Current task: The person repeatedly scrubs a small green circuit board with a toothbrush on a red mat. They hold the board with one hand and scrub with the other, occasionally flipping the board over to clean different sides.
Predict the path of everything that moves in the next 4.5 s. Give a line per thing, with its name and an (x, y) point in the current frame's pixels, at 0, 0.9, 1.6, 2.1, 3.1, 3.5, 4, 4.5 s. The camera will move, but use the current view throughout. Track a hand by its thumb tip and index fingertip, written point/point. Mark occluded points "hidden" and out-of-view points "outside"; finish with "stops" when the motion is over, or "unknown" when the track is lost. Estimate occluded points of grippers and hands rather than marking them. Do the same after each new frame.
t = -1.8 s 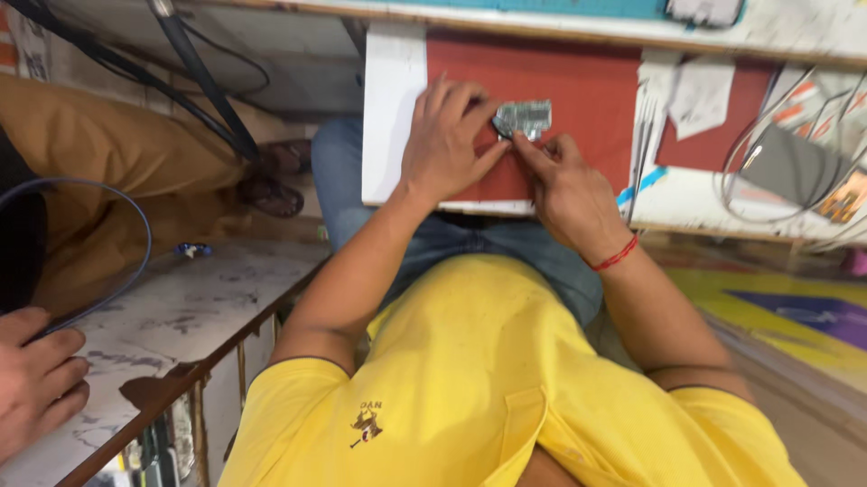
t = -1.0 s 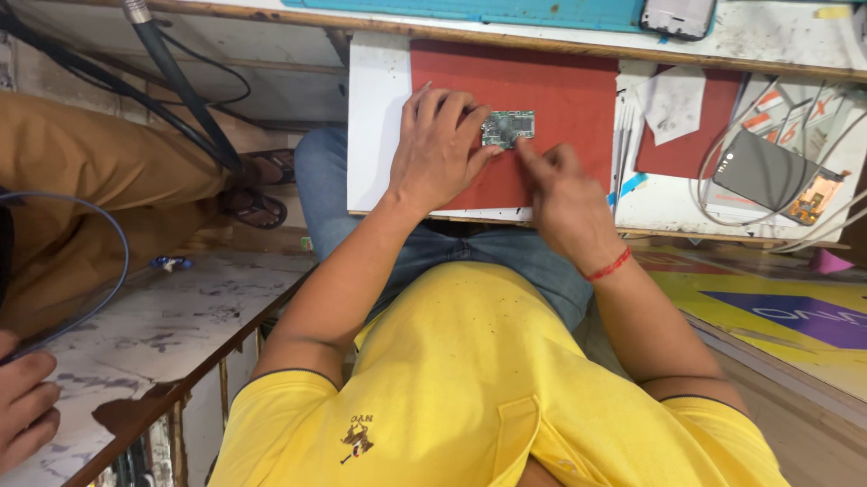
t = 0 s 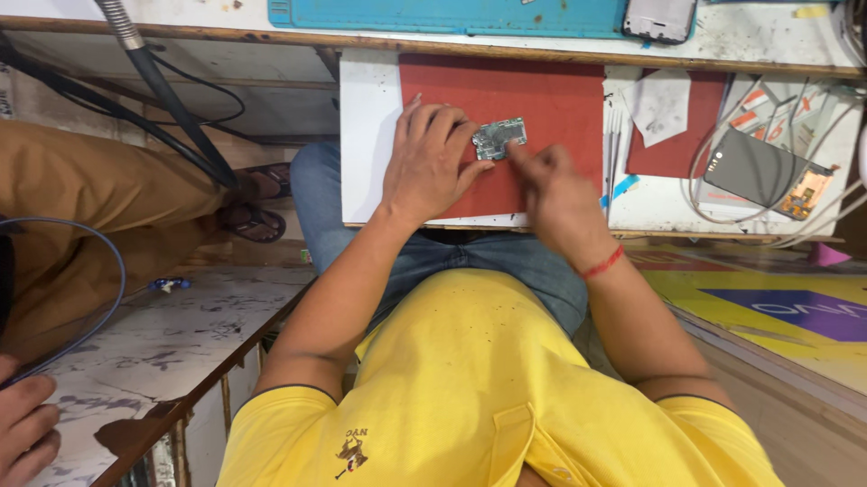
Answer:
small green circuit board: (500, 138) (496, 140) (496, 145) (495, 138) (487, 144) (485, 152) stops
purple and teal toothbrush: (509, 143) (517, 141) (518, 137) (512, 130) (508, 170) (510, 162) (476, 307) (499, 245)
left hand: (488, 168)/(475, 126) (490, 168)/(474, 129) (488, 169)/(476, 130) (490, 169)/(474, 128) (476, 176)/(461, 138) stops
right hand: (530, 177)/(513, 140) (532, 191)/(512, 154) (529, 184)/(514, 148) (528, 188)/(511, 143) (511, 182)/(506, 163) (515, 182)/(507, 158) (472, 300)/(436, 281) (522, 231)/(482, 219)

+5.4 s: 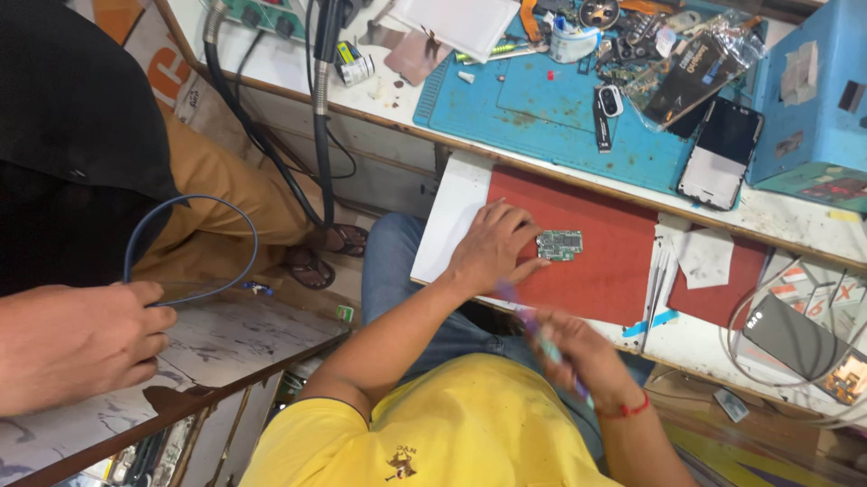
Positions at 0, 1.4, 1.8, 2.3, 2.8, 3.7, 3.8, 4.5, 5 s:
purple and teal toothbrush: (545, 344) (583, 251) (551, 256) (563, 249) (562, 250) (607, 260) (591, 259) (594, 260) (572, 256)
right hand: (549, 317)/(528, 310) (585, 290)/(578, 257) (568, 289)/(558, 254) (566, 281)/(562, 254) (571, 284)/(563, 250) (607, 276)/(607, 241) (591, 282)/(594, 247) (586, 279)/(594, 246) (579, 282)/(572, 247)

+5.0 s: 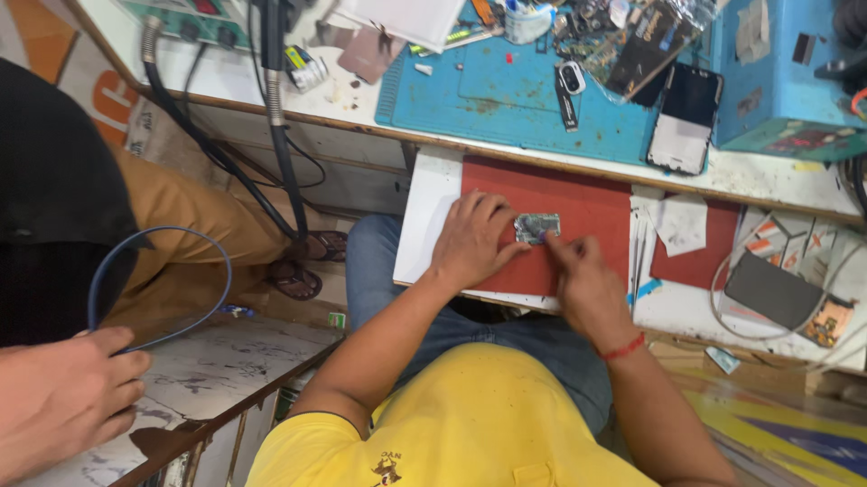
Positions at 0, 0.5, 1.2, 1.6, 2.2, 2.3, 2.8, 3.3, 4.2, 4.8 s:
purple and teal toothbrush: (547, 237) (546, 225) (540, 237) (550, 222) (534, 233) (548, 213) (554, 216) (557, 217) (554, 234) (564, 220)
right hand: (557, 261)/(546, 228) (558, 260)/(544, 226) (564, 271)/(549, 234) (564, 261)/(547, 224) (556, 266)/(541, 229) (562, 265)/(545, 226) (565, 265)/(549, 228) (569, 265)/(554, 228) (567, 260)/(558, 229) (571, 251)/(566, 222)

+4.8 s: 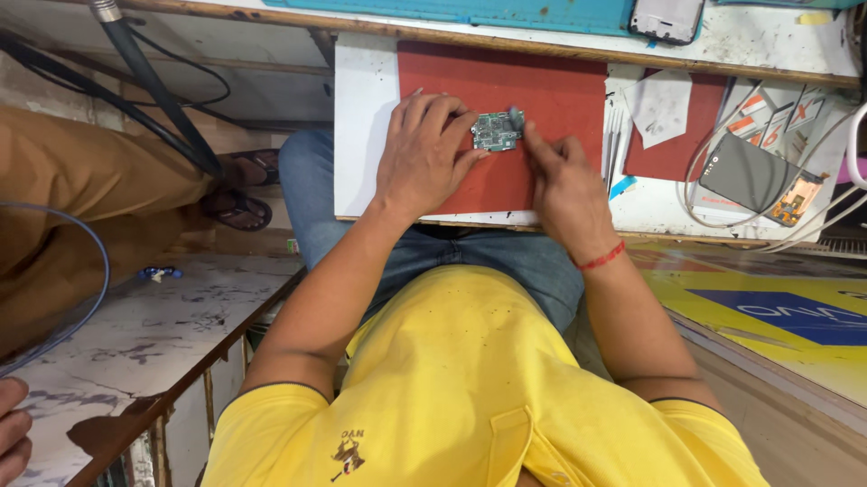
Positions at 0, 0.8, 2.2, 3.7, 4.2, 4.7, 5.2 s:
purple and teal toothbrush: (524, 126) (495, 144) (509, 130) (512, 123) (515, 121) (502, 135) (489, 142)
right hand: (535, 164)/(527, 129) (533, 179)/(504, 135) (527, 170)/(515, 131) (526, 174)/(509, 131) (525, 172)/(508, 131) (519, 172)/(501, 134) (517, 186)/(493, 144)

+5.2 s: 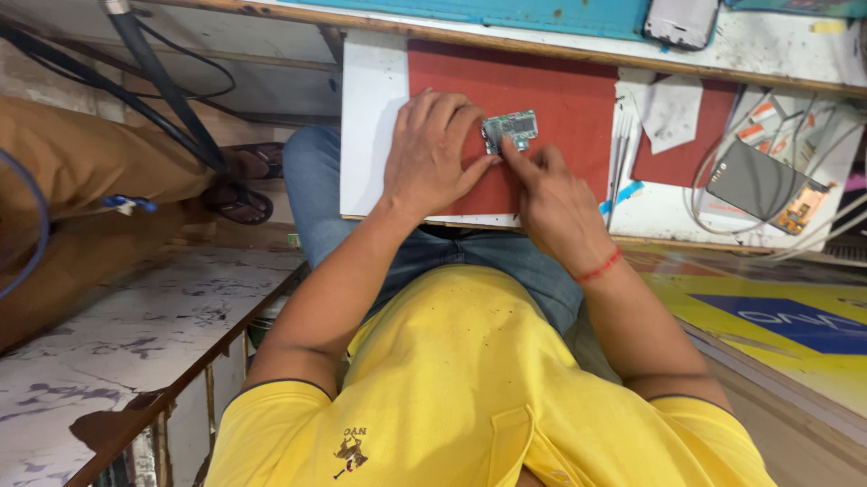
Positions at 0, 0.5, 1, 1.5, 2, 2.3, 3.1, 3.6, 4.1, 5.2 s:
purple and teal toothbrush: (501, 141) (520, 180) (526, 151) (530, 126) (525, 156) (528, 146) (534, 125) (526, 123) (524, 134) (520, 120)
right hand: (528, 185)/(505, 143) (526, 192)/(506, 154) (627, 276)/(570, 272) (541, 100)/(521, 92) (533, 124)/(505, 115) (608, 415)/(608, 418) (538, 163)/(527, 122) (545, 170)/(527, 128) (548, 182)/(532, 130) (529, 168)/(513, 130)

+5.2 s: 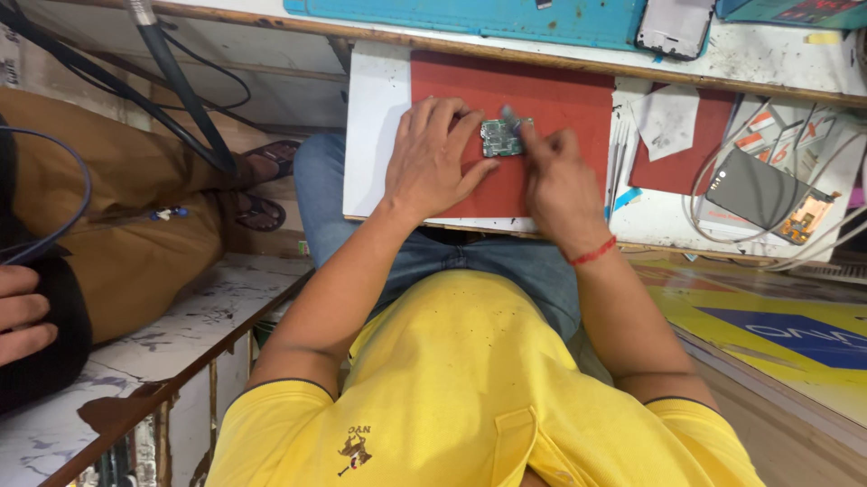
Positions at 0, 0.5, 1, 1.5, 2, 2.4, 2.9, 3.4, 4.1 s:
purple and teal toothbrush: (518, 123) (519, 118) (528, 120) (520, 119) (495, 129) (499, 131) (503, 125) (521, 126) (533, 116)
right hand: (527, 170)/(511, 133) (535, 171)/(516, 130) (546, 174)/(524, 132) (530, 165)/(518, 129) (522, 175)/(500, 136) (530, 173)/(505, 133) (525, 170)/(506, 135) (533, 168)/(521, 132) (544, 166)/(539, 128)

